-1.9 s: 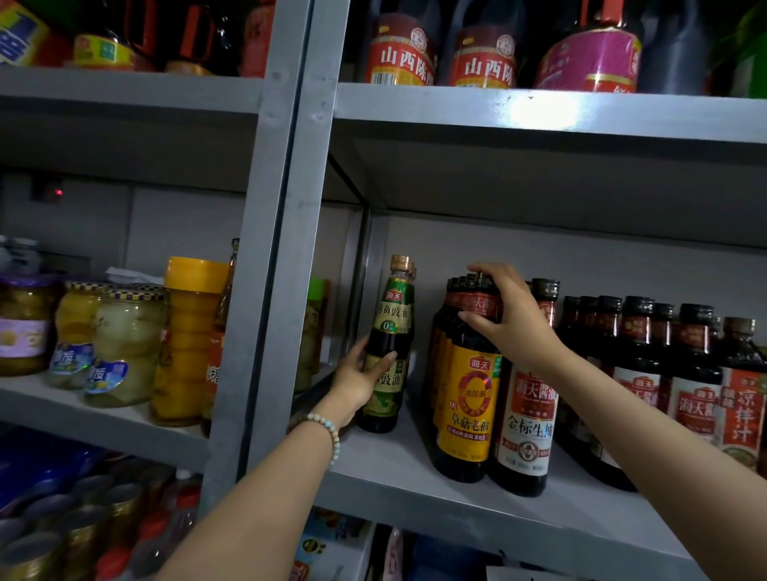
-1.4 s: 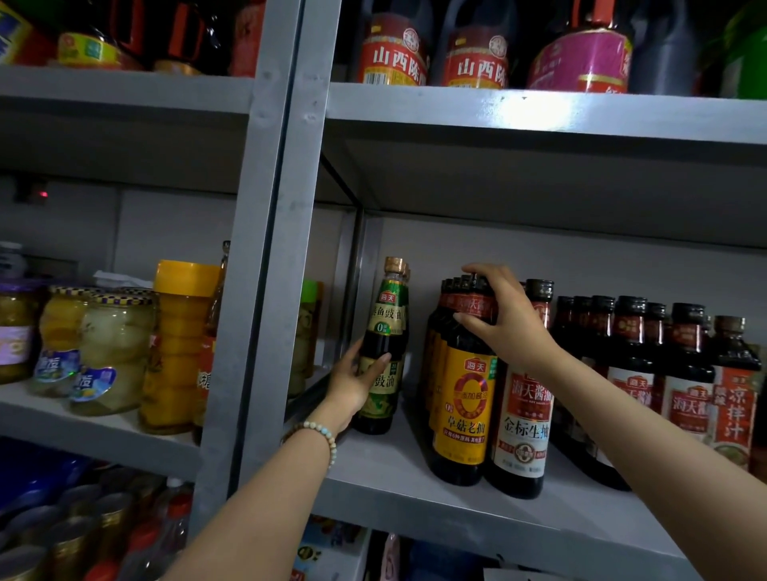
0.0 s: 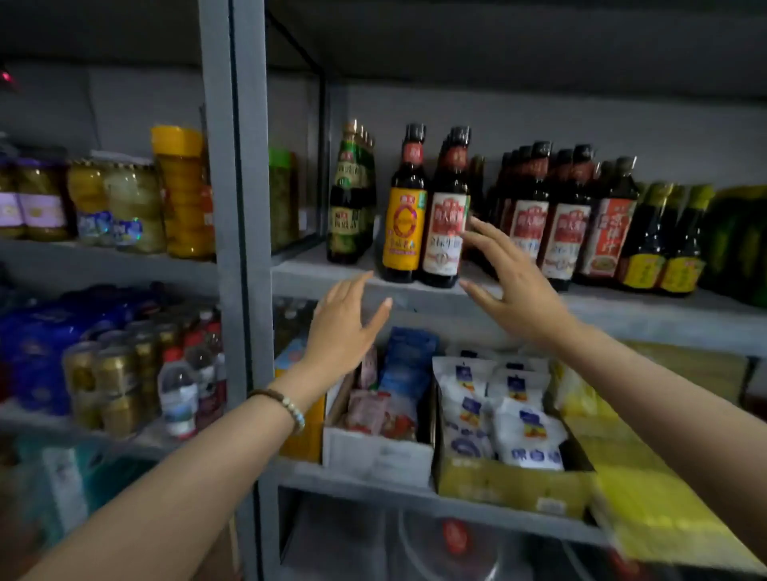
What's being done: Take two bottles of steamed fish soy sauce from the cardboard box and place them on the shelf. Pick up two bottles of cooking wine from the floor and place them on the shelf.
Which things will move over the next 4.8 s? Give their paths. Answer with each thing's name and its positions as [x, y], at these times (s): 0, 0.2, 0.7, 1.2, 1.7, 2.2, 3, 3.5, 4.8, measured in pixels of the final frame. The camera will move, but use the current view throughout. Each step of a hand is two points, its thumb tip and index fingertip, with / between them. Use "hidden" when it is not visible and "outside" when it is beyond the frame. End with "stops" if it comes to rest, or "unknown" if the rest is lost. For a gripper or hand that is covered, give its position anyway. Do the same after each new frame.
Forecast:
cooking wine bottle with yellow-blue label: hidden hidden outside outside outside outside [425, 507] outside outside
cooking wine bottle with yellow-blue label: hidden hidden outside outside outside outside [561, 535] outside outside
left hand: [387, 297]/[368, 268] [415, 393]/[392, 354] outside/[364, 568] outside outside outside [443, 510]/[428, 457] outside outside
right hand: [459, 278]/[461, 228] [484, 393]/[489, 338] outside/[464, 554] outside outside outside [569, 535]/[586, 483] outside outside

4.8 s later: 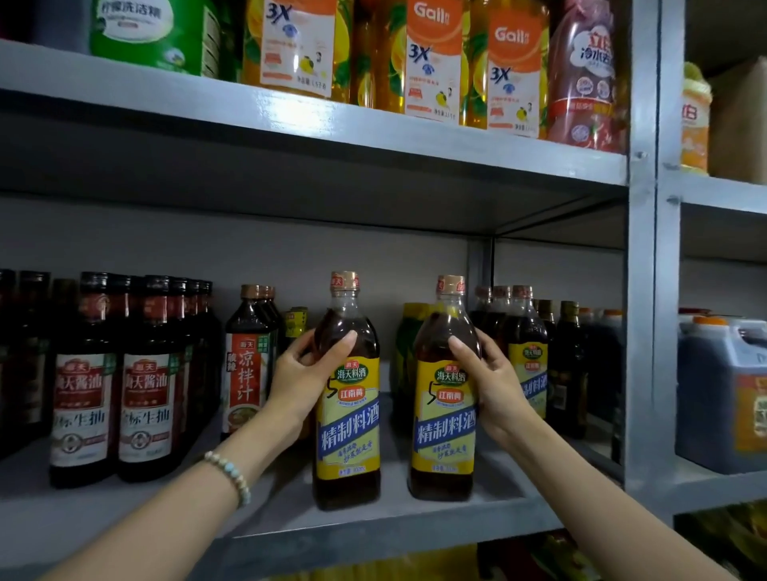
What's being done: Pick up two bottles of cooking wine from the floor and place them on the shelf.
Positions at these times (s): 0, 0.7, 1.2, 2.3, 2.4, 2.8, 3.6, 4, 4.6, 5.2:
cooking wine bottle with yellow-blue label: [346, 395] [350, 395] [350, 395] [350, 395] [350, 395] [350, 395] [350, 395] [350, 395] [352, 397] [491, 391]
cooking wine bottle with yellow-blue label: [445, 393] [445, 395] [450, 393] [539, 374] [533, 374] [552, 372] [560, 375] stops
left hand: [353, 338]/[340, 328] [470, 404]/[436, 323] [477, 420]/[412, 331] [562, 392]/[503, 326] [557, 392]/[498, 329] [573, 393]/[519, 334] [577, 403]/[524, 335] [448, 360]/[442, 324] [352, 443]/[320, 354] [493, 433]/[463, 350]
right hand: [449, 350]/[454, 327] [461, 345]/[465, 318] [580, 358]/[595, 293] [582, 341]/[598, 295] [582, 342]/[597, 296] [580, 342]/[597, 295] [580, 343]/[593, 298] [503, 358]/[526, 301] [355, 393]/[376, 340] [498, 392]/[512, 342]

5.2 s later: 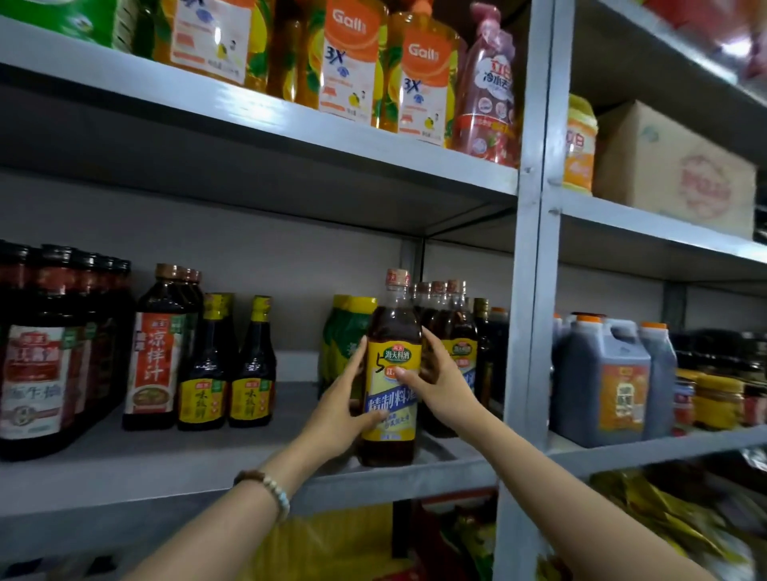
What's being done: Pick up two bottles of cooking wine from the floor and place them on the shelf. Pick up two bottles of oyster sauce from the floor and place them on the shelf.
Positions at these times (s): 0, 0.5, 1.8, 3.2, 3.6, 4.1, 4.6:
cooking wine bottle with yellow-blue label: [392, 371] [436, 370] [470, 369] hidden hidden hidden hidden
left hand: [389, 409]/[365, 332] [438, 401]/[413, 334] [482, 403]/[456, 341] outside unknown
right hand: [397, 371]/[416, 328] [501, 347]/[531, 298] [500, 352]/[532, 302] outside outside unknown

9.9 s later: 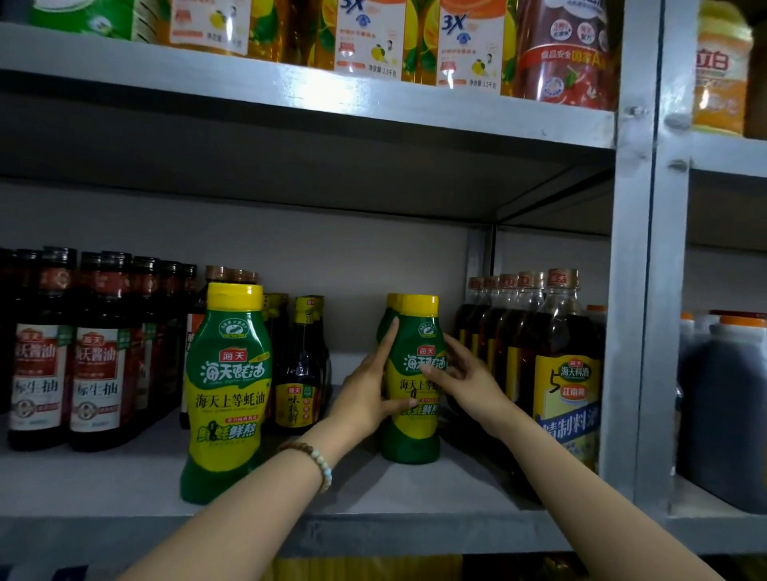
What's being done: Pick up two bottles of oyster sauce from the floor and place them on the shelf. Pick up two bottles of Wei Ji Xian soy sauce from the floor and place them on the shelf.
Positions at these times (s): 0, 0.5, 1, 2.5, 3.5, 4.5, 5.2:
green oyster sauce bottle with yellow cap: [226, 395] [226, 395] [220, 396] [424, 393] [423, 384] stops
green oyster sauce bottle with yellow cap: [415, 380] [399, 369] stops
left hand: [418, 399]/[395, 316] [312, 314]/[310, 264] [227, 388]/[203, 300] [427, 390]/[406, 321] outside/[186, 530] unknown
right hand: [420, 367]/[433, 330] [346, 336]/[367, 285] [235, 377]/[260, 321] [437, 383]/[447, 332] [313, 554]/[348, 458] unknown

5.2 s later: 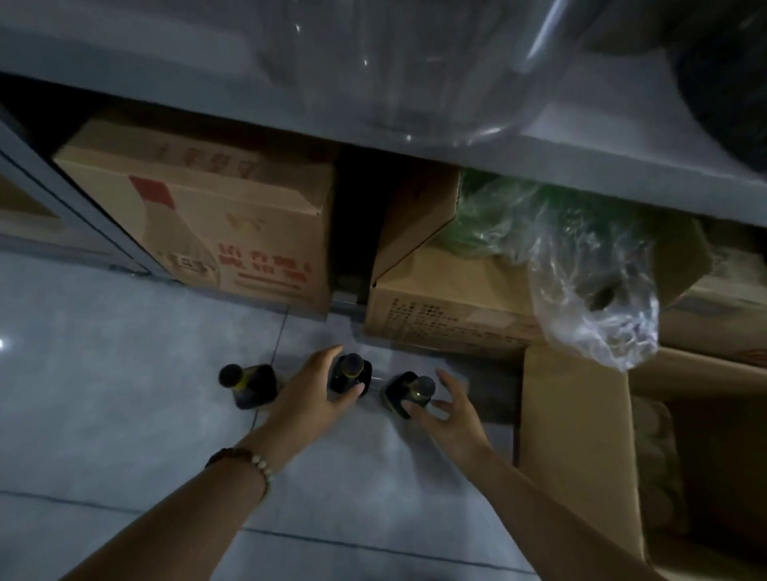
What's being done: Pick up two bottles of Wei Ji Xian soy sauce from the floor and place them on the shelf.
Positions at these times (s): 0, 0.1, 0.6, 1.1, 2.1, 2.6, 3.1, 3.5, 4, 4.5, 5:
left hand: [362, 381]/[341, 339] [366, 377]/[347, 339] [368, 372]/[363, 359] unknown
right hand: [406, 405]/[434, 368] [397, 400]/[418, 370] [415, 395]/[419, 386] unknown

